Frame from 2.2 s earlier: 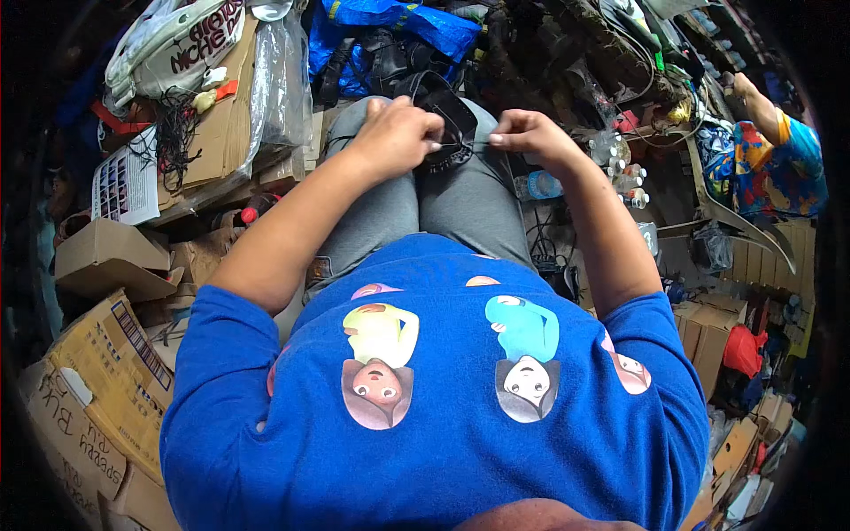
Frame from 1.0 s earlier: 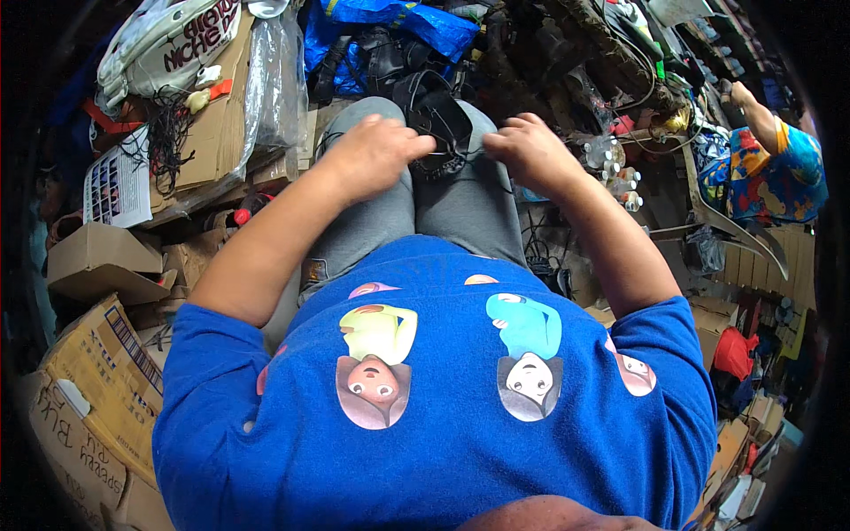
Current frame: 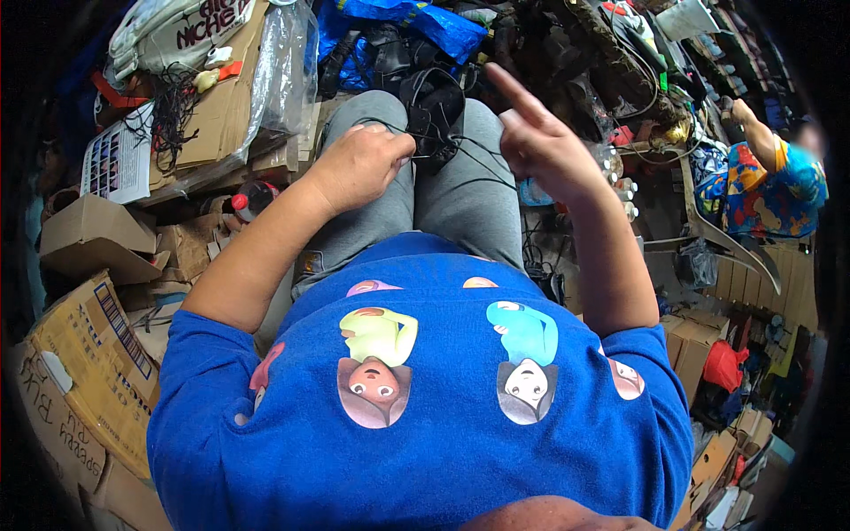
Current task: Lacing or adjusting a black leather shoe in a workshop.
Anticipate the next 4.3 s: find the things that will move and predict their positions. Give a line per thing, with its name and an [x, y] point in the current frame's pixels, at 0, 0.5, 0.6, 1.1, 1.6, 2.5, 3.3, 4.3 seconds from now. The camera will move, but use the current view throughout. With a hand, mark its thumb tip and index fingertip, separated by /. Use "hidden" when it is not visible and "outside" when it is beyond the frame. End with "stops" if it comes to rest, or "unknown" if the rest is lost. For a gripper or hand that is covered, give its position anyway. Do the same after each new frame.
thin black lacing cord: [454, 143] [397, 144] [394, 145] [429, 133] [469, 139] [465, 145] [461, 147] [465, 138]
left hand: [400, 158]/[404, 155] [323, 152]/[324, 148] [338, 125]/[338, 129] [217, 142]/[216, 137] [424, 136]/[444, 115] [450, 146]/[466, 142] [449, 142]/[458, 134] [374, 44]/[367, 77]
right hand: [502, 118]/[481, 75] [461, 154]/[457, 129] [464, 131]/[455, 105] [600, 171]/[600, 165] [524, 166]/[506, 151] [487, 161]/[477, 146] [483, 149]/[473, 147] [558, 199]/[570, 203]

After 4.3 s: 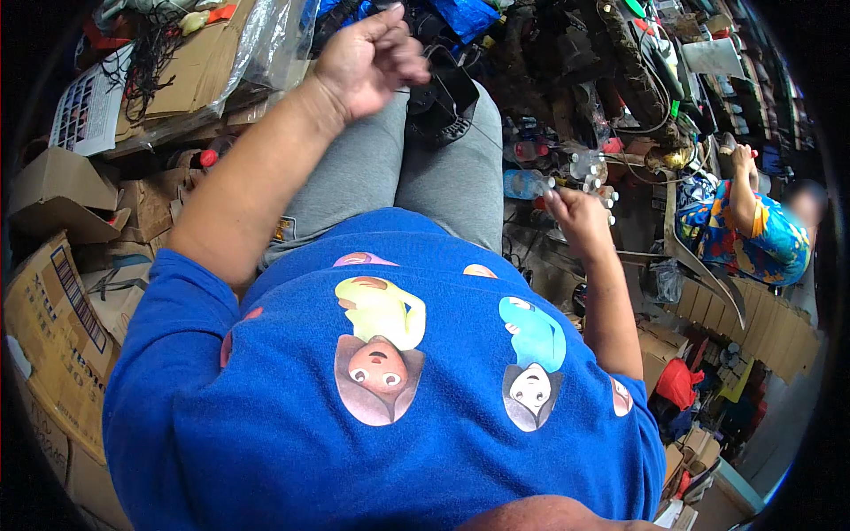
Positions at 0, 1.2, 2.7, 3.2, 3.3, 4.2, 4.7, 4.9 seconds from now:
thin black lacing cord: [465, 119] [429, 117] [479, 149] [476, 147] [476, 147] [472, 143] stops
left hand: [390, 3]/[374, 37] [430, 54]/[403, 36] [469, 127]/[474, 121] [462, 126]/[474, 125] [463, 126]/[475, 126] [459, 127]/[473, 127] stops
right hand: [546, 198]/[556, 204] [453, 141]/[463, 140] [511, 171]/[505, 156] [503, 162]/[492, 146] [502, 162]/[492, 148] [498, 152]/[485, 142] [495, 158]/[482, 144] [488, 151]/[475, 139]

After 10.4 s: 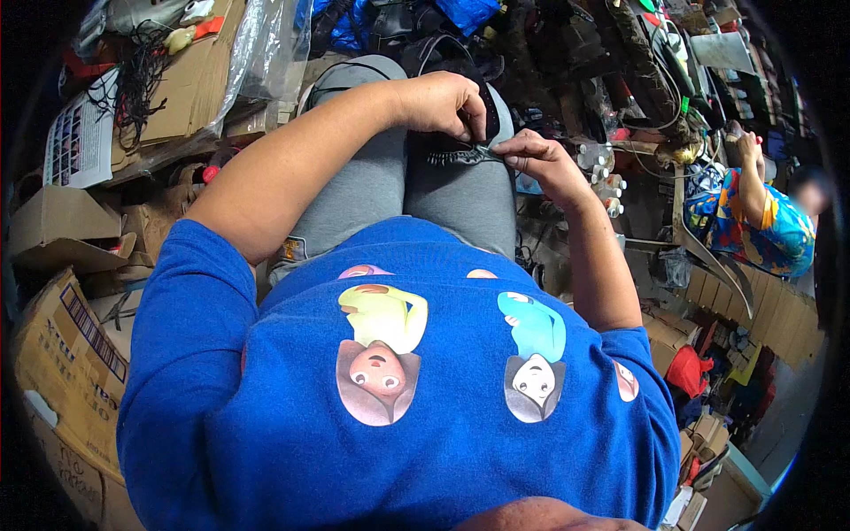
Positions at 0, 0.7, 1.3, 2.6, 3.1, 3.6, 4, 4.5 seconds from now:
thin black lacing cord: [481, 149] [477, 143] [439, 131] [473, 147] [474, 145] [473, 146] [471, 143] [479, 145]
left hand: [462, 145]/[481, 142] [464, 140]/[478, 138] [333, 64]/[357, 51] [447, 140]/[457, 140] [452, 136]/[461, 134] [458, 139]/[467, 135] [446, 146]/[454, 131] [468, 146]/[463, 133]
right hand: [506, 164]/[492, 150] [494, 157]/[486, 144] [498, 178]/[484, 155] [517, 166]/[488, 148] [506, 164]/[486, 149] [504, 165]/[482, 147] [492, 164]/[484, 142] [485, 152]/[486, 146]

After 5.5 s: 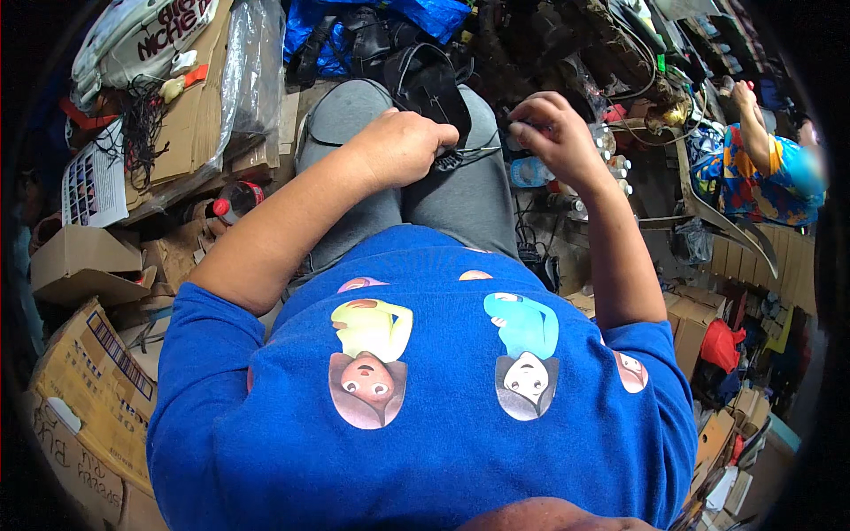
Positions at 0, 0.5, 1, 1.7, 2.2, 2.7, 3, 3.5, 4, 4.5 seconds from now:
thin black lacing cord: [475, 150] [463, 151] [419, 141] [432, 132] [426, 126] [471, 126] [467, 137] [460, 143] [458, 140] [450, 124]
left hand: [434, 151]/[439, 146] [428, 150]/[434, 143] [314, 142]/[322, 134] [375, 149]/[365, 147] [85, 147]/[81, 139] [451, 133]/[454, 114] [454, 132]/[453, 118] [448, 138]/[456, 133] [434, 142]/[459, 137] [441, 128]/[447, 118]
right hand: [513, 129]/[517, 122] [488, 152]/[489, 145] [515, 152]/[512, 145] [599, 87]/[582, 93] [617, 222]/[622, 217] [489, 132]/[484, 122] [485, 138]/[479, 129] [477, 157]/[470, 142] [486, 153]/[474, 150] [472, 142]/[462, 135]

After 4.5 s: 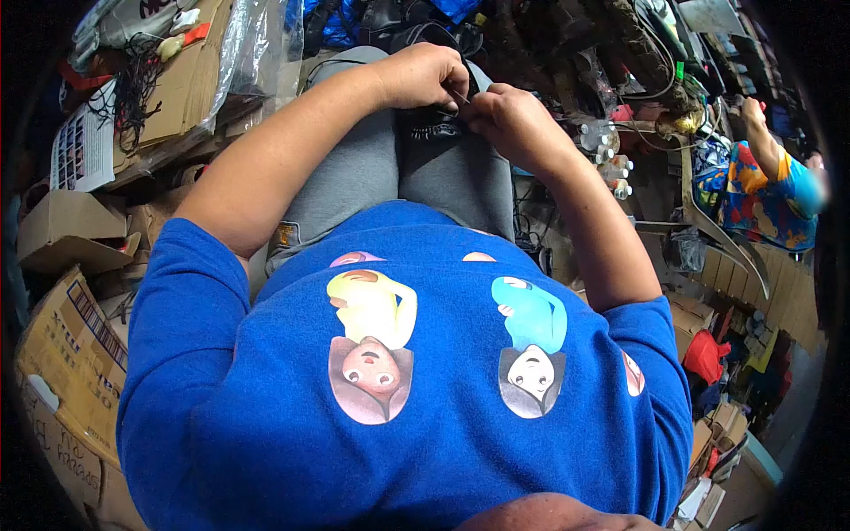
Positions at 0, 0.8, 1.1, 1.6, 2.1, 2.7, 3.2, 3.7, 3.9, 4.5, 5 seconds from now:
thin black lacing cord: [460, 104] [447, 102] [425, 91] [368, 94] [369, 93] [490, 109] [474, 130] stops
left hand: [449, 107]/[457, 97] outside/[322, 41] [305, 5]/[319, 22] [442, 151]/[440, 124] [444, 143]/[442, 122] [467, 113]/[460, 101] [458, 114]/[467, 109] [456, 114]/[467, 113] stops
right hand: [480, 124]/[471, 116] [555, 180]/[568, 188] [589, 165]/[572, 169] [463, 105]/[475, 87] [473, 122]/[495, 102] [532, 160]/[540, 162] [501, 145]/[488, 129] [494, 145]/[487, 128] [498, 138]/[486, 123] [491, 140]/[480, 127] [501, 137]/[485, 124]

